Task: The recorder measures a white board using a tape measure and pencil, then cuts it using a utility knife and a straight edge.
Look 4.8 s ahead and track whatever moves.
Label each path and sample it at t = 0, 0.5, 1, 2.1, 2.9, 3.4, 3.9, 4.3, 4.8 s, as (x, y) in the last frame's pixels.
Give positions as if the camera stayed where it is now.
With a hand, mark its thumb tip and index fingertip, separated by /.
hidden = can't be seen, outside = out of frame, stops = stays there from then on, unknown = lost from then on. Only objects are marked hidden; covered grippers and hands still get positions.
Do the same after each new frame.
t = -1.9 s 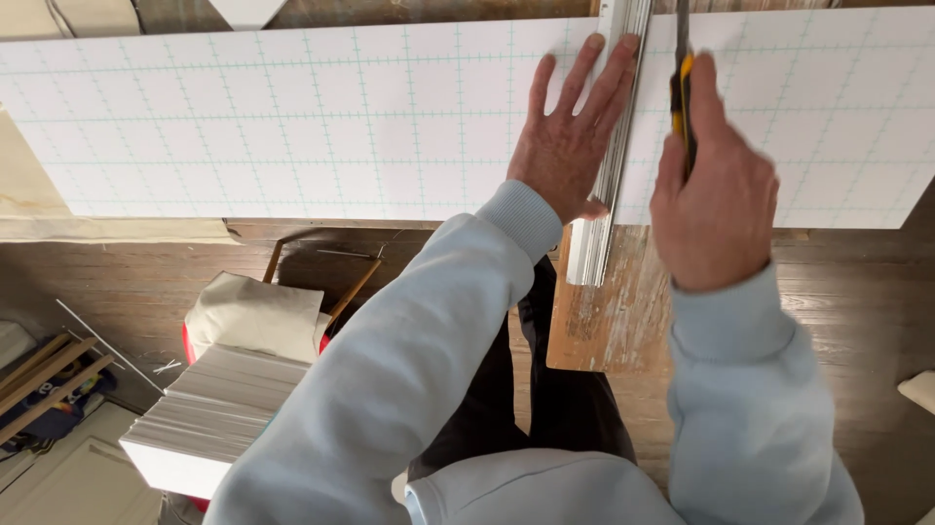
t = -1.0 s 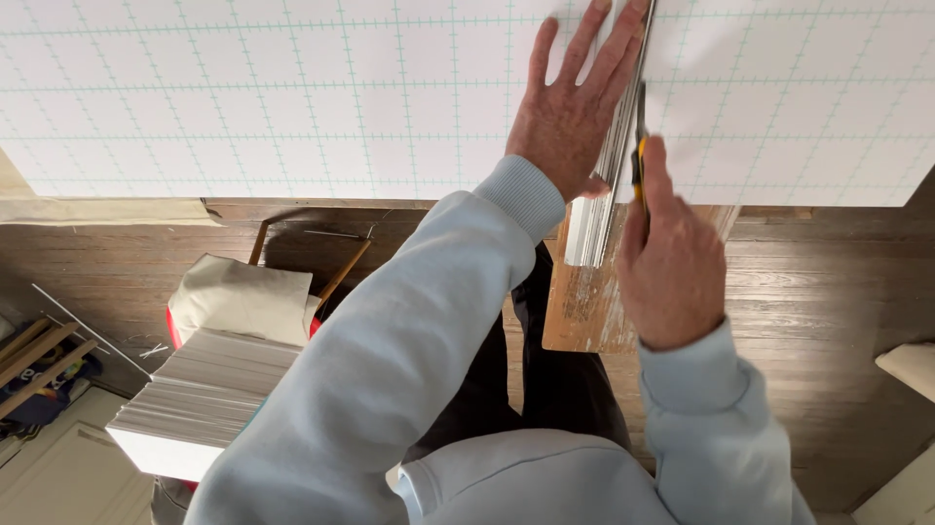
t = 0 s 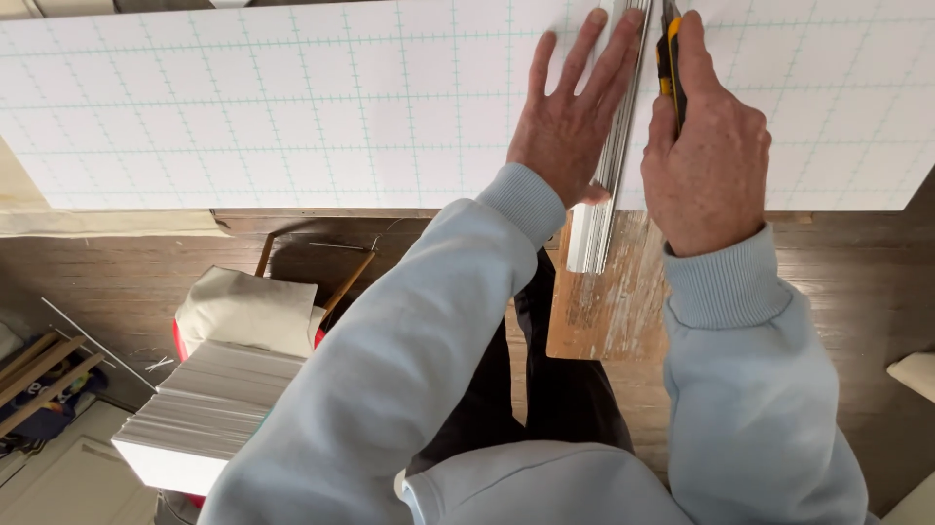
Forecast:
yellow and black utility knife: (669, 61) (639, 127) (614, 277) (637, 171) outside (894, 224) (796, 199) (624, 291) (405, 393)
small white gridded board piece: (804, 102) (804, 102) (804, 102) (804, 102) (795, 113) (808, 162) (692, 304) (376, 422) outside
left hand: (596, 198)/(631, 37) (589, 200)/(625, 41) (596, 196)/(627, 42) (593, 200)/(628, 42) (610, 204)/(627, 43) (729, 189)/(689, 91) (605, 424)/(616, 311) (322, 518)/(328, 463) outside
right hand: (665, 98)/(702, 17) (638, 165)/(662, 100) (616, 307)/(638, 254) (626, 214)/(653, 150) (925, 186)/outside (854, 213)/(868, 193) (756, 195)/(752, 159) (615, 268)/(615, 226) (418, 365)/(413, 335)

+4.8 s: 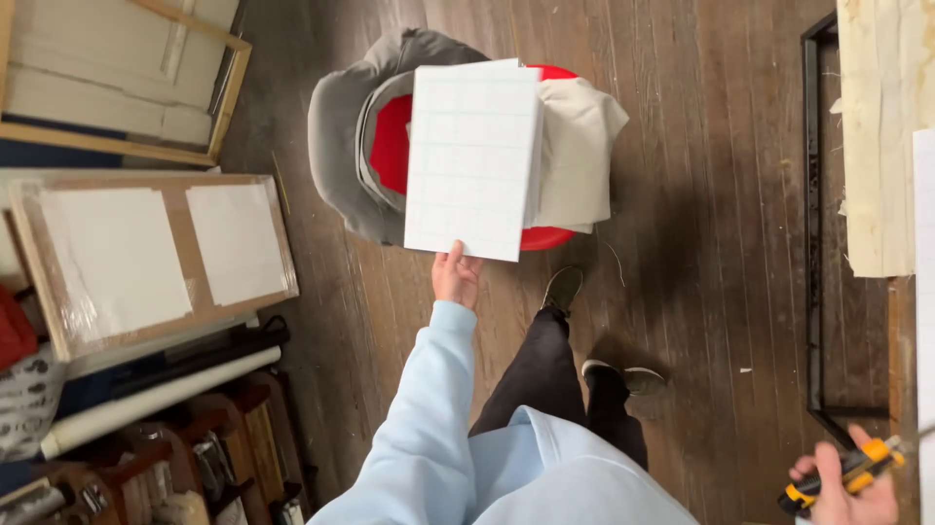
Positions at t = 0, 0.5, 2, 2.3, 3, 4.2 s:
yellow and black utility knife: (855, 470) outside hidden hidden outside outside
small white gridded board piece: (470, 160) (510, 77) stops
left hand: (462, 241)/(461, 230) (539, 211)/(539, 227) outside (934, 1)/outside outside outside
right hand: (824, 446)/(851, 437) outside unknown

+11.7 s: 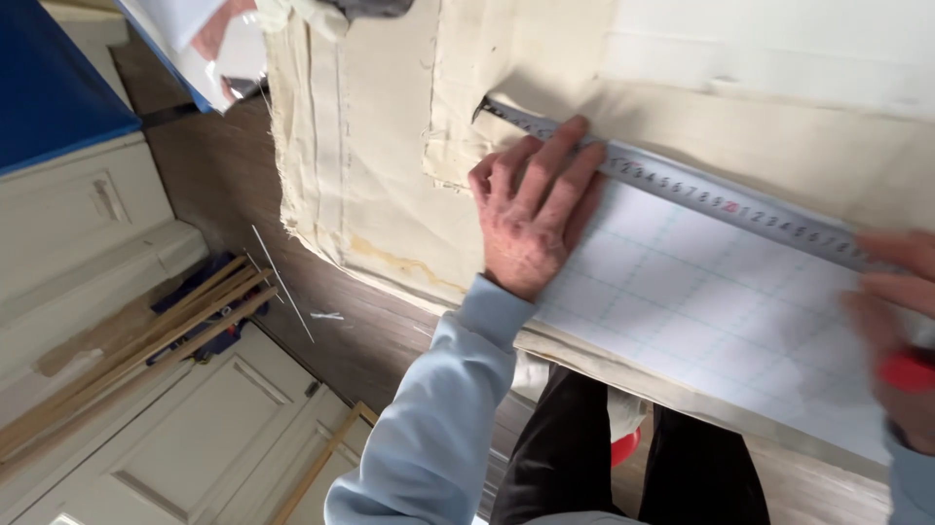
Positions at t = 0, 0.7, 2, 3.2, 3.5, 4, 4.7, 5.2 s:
tape measure with blue case: (716, 204) (607, 160) (922, 244) (839, 231) (865, 237) (901, 247) (894, 232) (880, 226)
black pencil with red end: (906, 357) (708, 156) outside outside outside outside outside outside
left hand: (596, 175)/(595, 141) (574, 172)/(569, 133) (623, 157)/(624, 134) (588, 151)/(590, 128) (582, 152)/(586, 130) (808, 254)/(833, 200) outside outside
right hand: (838, 271)/(848, 272) (628, 202)/(648, 205) outside outside outside outside outside outside

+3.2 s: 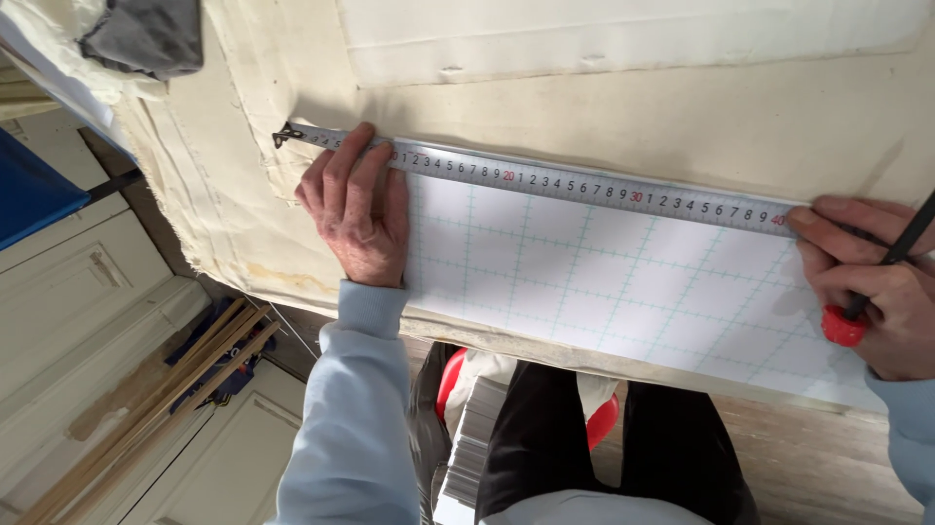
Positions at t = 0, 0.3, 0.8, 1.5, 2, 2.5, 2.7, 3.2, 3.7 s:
tape measure with blue case: (628, 195) (635, 197) (664, 201) (655, 189) (642, 186) (631, 183) stops
black pencil with red end: (897, 254) (914, 231) (918, 226) outside outside outside stops
left hand: (398, 167)/(386, 148) (398, 168)/(389, 150) (591, 221)/(588, 172) (743, 233)/(781, 201) (746, 233)/(786, 201) stops
right hand: (805, 256)/(812, 250) (809, 259)/(821, 254) (809, 238)/(855, 263) outside/(923, 245) (878, 211)/(889, 182) (820, 211)/(856, 201) stops

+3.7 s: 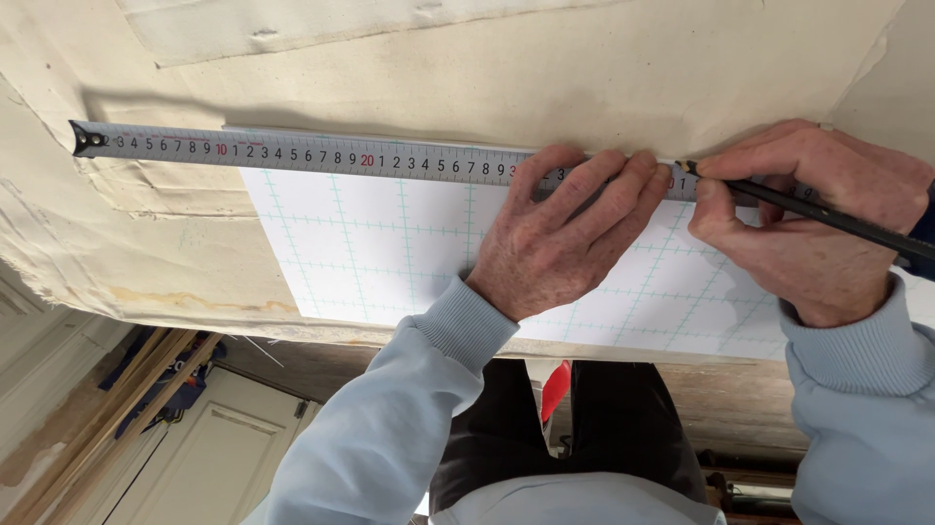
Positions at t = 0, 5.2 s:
tape measure with blue case: (505, 169) (551, 314)
black pencil with red end: (815, 213) (737, 363)
left hand: (629, 208)/(664, 171) (344, 303)/(341, 302)
right hand: (695, 171)/(720, 165) (691, 335)/(716, 346)

